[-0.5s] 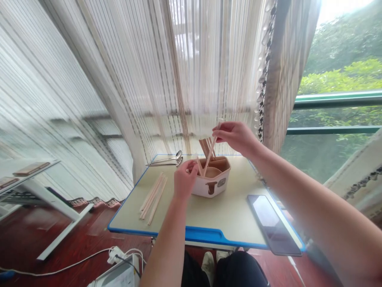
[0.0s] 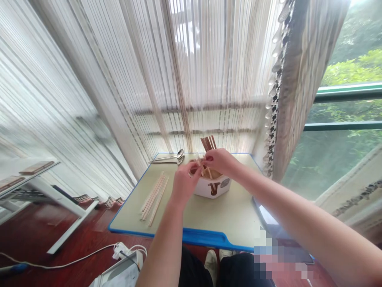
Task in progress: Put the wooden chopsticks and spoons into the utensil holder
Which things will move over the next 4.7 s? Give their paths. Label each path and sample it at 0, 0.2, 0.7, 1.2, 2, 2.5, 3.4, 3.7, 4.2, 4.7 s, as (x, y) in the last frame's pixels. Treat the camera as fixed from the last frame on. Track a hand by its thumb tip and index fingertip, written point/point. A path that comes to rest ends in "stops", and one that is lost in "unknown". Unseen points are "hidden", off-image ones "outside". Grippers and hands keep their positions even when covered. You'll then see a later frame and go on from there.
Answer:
light wooden chopstick: hidden hidden hidden hidden (151, 193) (155, 193) (162, 195) (158, 201) (219, 158) (216, 162)
left hand: (200, 169)/(200, 165) (200, 171)/(200, 167) (201, 168)/(200, 167) (163, 182)/(155, 174) (142, 205)/(145, 203) (142, 201)/(145, 201) (146, 206)/(148, 204) (147, 207)/(148, 205) (208, 188)/(210, 183) (200, 167)/(194, 160)
right hand: (204, 162)/(207, 164) (203, 163)/(204, 162) (203, 163)/(202, 165) (195, 173)/(191, 167) (164, 199)/(162, 197) (164, 198)/(163, 197) (164, 194)/(165, 196) (161, 198)/(162, 198) (219, 162)/(216, 164) (218, 163)/(217, 170)

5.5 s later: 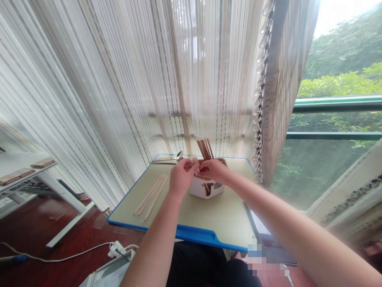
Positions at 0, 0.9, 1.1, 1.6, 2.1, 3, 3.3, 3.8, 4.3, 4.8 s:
light wooden chopstick: (147, 195) (147, 195) (147, 195) (142, 198) (169, 186) (207, 162) (205, 168) (199, 168) (199, 167) hidden
small bunch of light wooden chopsticks: hidden hidden hidden hidden hidden hidden hidden hidden (198, 167) (204, 139)
left hand: (197, 164)/(193, 163) (145, 200)/(144, 201) (134, 210)/(137, 209) (131, 212)/(130, 213) (154, 205)/(155, 204) (197, 164)/(191, 160) (197, 160)/(195, 158) (198, 164)/(195, 161) (198, 166)/(197, 161) (185, 149)/(185, 146)
right hand: (199, 174)/(200, 175) (190, 176)/(198, 173) (163, 202)/(166, 197) (166, 201)/(167, 197) (176, 182)/(179, 174) (207, 161)/(208, 164) (206, 168)/(206, 170) (200, 166)/(200, 168) (201, 163)/(203, 165) (207, 125)/(208, 128)

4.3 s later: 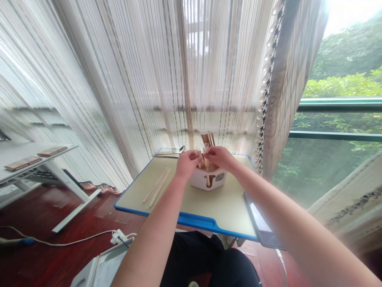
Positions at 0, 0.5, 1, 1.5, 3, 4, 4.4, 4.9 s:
small bunch of light wooden chopsticks: (202, 159) (210, 133) (196, 113) (192, 150) (190, 154) stops
light wooden chopstick: (160, 188) (160, 188) (160, 188) (160, 188) hidden (164, 144) (181, 144) (190, 156)
left hand: (202, 158)/(201, 154) (191, 141)/(191, 139) (188, 137)/(188, 134) (178, 145)/(183, 145) (142, 193)/(143, 193) (159, 133)/(163, 136) (179, 126)/(179, 128) (186, 146)/(183, 148)
right hand: (205, 156)/(207, 158) (214, 118)/(214, 121) (196, 97)/(197, 101) (187, 140)/(189, 143) unknown

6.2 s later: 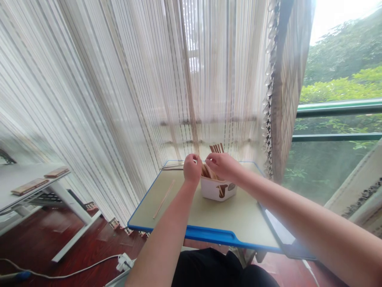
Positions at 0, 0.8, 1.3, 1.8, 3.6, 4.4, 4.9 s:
light wooden chopstick: (164, 199) (164, 199) (165, 191) (172, 194) (201, 168) hidden hidden
left hand: (199, 158)/(198, 158) (165, 199)/(161, 199) (162, 198)/(163, 199) (170, 209)/(173, 208) (196, 158)/(194, 154) (158, 170)/(162, 169) (161, 176)/(162, 174)
right hand: (208, 160)/(208, 164) (174, 185)/(172, 184) (174, 190)/(174, 187) (174, 192)/(174, 193) (199, 160)/(201, 162) (180, 182)/(171, 176) (172, 173)/(174, 167)

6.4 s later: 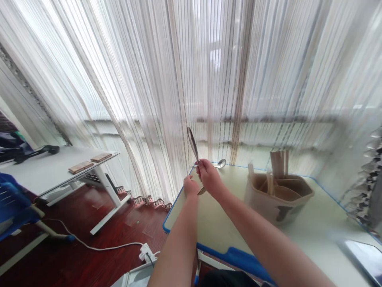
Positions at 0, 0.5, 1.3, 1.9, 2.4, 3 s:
long-handled metal spoon: (198, 162) (272, 192) (319, 236) (237, 222) (276, 249) (325, 256)
left hand: (193, 179)/(194, 176) (197, 183)/(199, 179) (350, 224)/(321, 206) (213, 200)/(213, 196) (279, 268)/(274, 270) outside
right hand: (200, 162)/(196, 165) (284, 194)/(271, 197) (367, 274)/(343, 274) (265, 243)/(257, 241) (334, 262)/(310, 244) outside

